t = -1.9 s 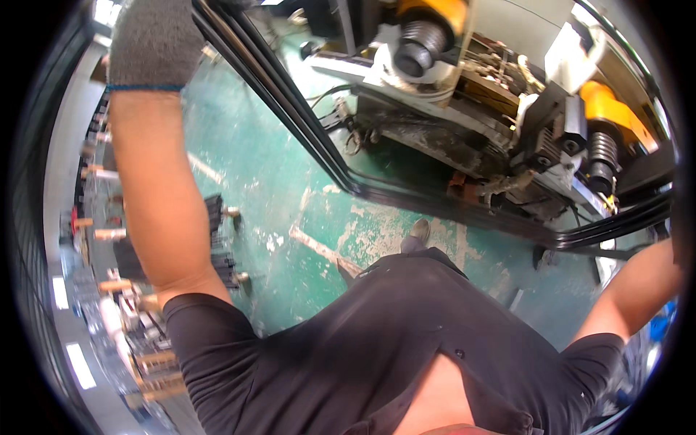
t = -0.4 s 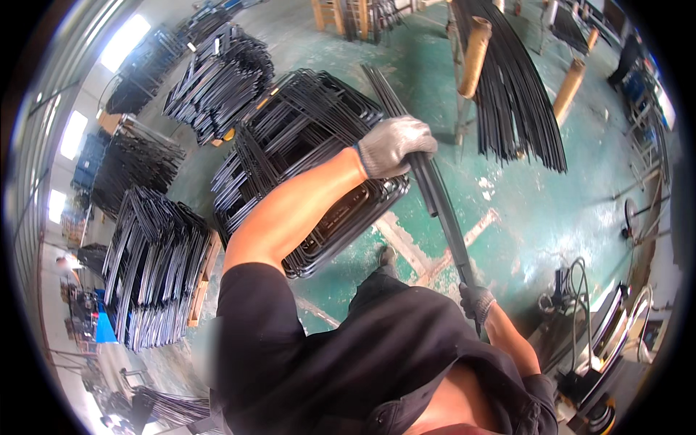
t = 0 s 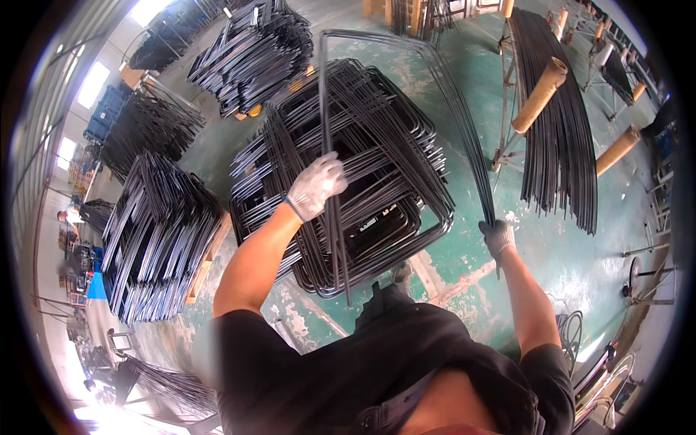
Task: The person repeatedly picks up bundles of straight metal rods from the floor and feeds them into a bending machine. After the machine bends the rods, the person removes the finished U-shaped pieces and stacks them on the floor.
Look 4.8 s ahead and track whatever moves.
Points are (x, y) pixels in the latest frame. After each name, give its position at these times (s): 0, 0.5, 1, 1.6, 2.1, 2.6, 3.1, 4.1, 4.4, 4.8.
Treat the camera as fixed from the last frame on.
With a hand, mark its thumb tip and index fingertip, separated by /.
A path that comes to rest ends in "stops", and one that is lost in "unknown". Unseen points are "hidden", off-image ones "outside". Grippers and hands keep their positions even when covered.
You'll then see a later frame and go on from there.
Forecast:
bundle of U-shaped black metal rods: (375, 38) (310, 61) (341, 63) hidden hidden hidden hidden hidden hidden hidden
bundle of black metal rods: hidden hidden hidden hidden (545, 143) (560, 158) (551, 200) (573, 402) (569, 428) outside
left hand: (338, 192)/(342, 188) (312, 212)/(315, 210) (365, 211)/(364, 207) (502, 178)/(503, 174) (526, 176)/(527, 173) (540, 171)/(536, 176) (559, 191)/(559, 194) (631, 356)/(631, 357) (637, 361)/(637, 361) (625, 374)/(619, 380)
right hand: (481, 226)/(487, 234) (429, 179)/(436, 181) (478, 195)/(490, 193) (521, 184)/(531, 188) (536, 180)/(535, 187) (559, 209)/(558, 222) (502, 360)/(505, 367) outside outside outside

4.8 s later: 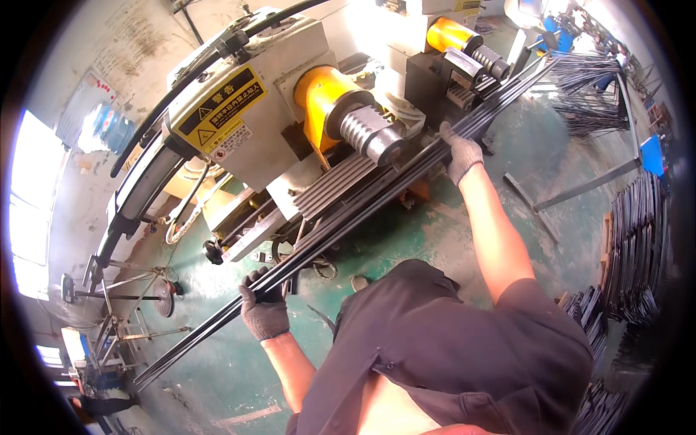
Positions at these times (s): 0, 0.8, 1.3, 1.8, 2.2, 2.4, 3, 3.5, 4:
bundle of black metal rods: (375, 197) (363, 168) (365, 166) (354, 177) (335, 193) (308, 209) (289, 232) (305, 222) (382, 191)
left hand: (239, 288)/(248, 278) (227, 271)/(236, 262) (221, 268)/(226, 260) (244, 253)/(255, 241) (217, 294)/(225, 276) (188, 322)/(192, 309) (154, 345)/(153, 342) (153, 349)/(153, 341) (165, 356)/(167, 344)
right hand: (448, 123)/(444, 131) (411, 112)/(409, 122) (432, 100)/(428, 108) (424, 106)/(421, 110) (449, 90)/(446, 103) (465, 94)/(463, 102) (464, 236)/(459, 249) (429, 224)/(427, 233) (421, 228)/(422, 235)

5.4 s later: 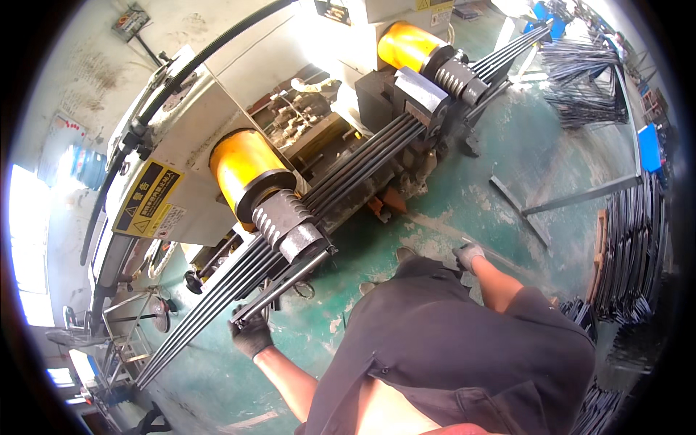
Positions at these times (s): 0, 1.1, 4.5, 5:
bundle of black metal rods: (353, 172) (338, 176) (364, 172) (370, 173)
left hand: (228, 321)/(232, 308) (119, 325)/(123, 316) (33, 175)/(47, 162) (56, 157)/(80, 178)
right hand: (455, 251)/(458, 258) (531, 86)/(528, 89) unknown

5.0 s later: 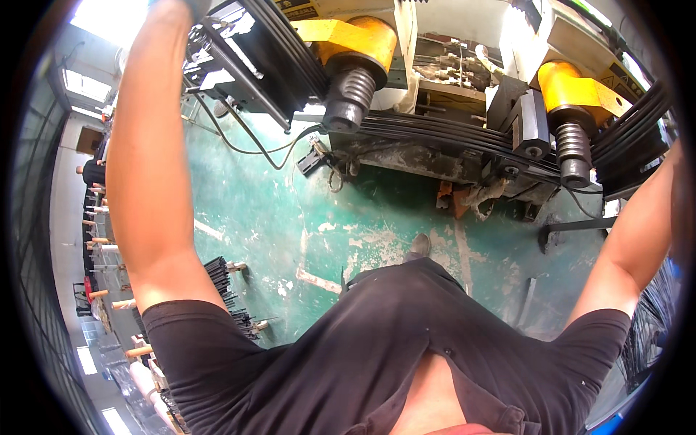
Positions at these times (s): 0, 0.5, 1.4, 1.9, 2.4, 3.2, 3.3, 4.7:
bundle of black metal rods: (444, 133) (366, 254) (265, 389) (242, 411) outside outside outside hidden
left hand: outside (110, 122)/(128, 131) (220, 366)/(216, 364) (257, 430)/(253, 431) outside (350, 434)/outside (346, 433)/(345, 434) (241, 364)/(242, 364)

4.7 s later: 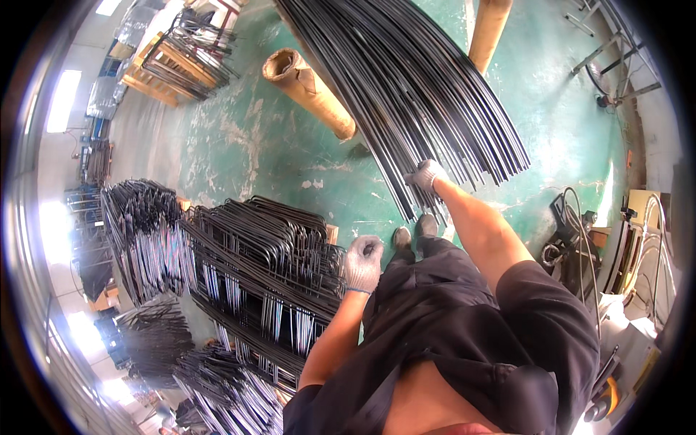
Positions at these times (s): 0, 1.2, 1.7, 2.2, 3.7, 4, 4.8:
bundle of black metal rods: (383, 109) (428, 231) (509, 351) (570, 394) (586, 387) (588, 382) (603, 351)
left hand: (379, 245)/(377, 243) (438, 212)/(441, 216) (563, 275)/(566, 269) (631, 348)/(633, 344) (646, 283)/(644, 288) (646, 276)/(644, 282) (658, 235)/(655, 244)
right hand: (406, 179)/(422, 172) (474, 373)/(478, 375) (484, 424)/(486, 424) (510, 434)/(513, 430) (552, 430)/(551, 426) (558, 423)/(558, 419) outside/(531, 431)

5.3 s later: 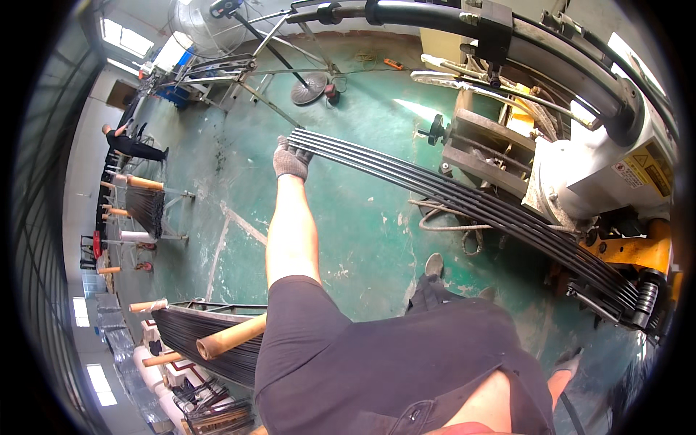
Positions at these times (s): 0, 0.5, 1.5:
bundle of black metal rods: (549, 241) (568, 259) (567, 273)
left hand: (280, 138)/(294, 133) (275, 136)/(290, 130) (511, 265)/(509, 259)
right hand: (580, 344)/(575, 345) (568, 362)/(565, 363) (584, 339)/(580, 341)

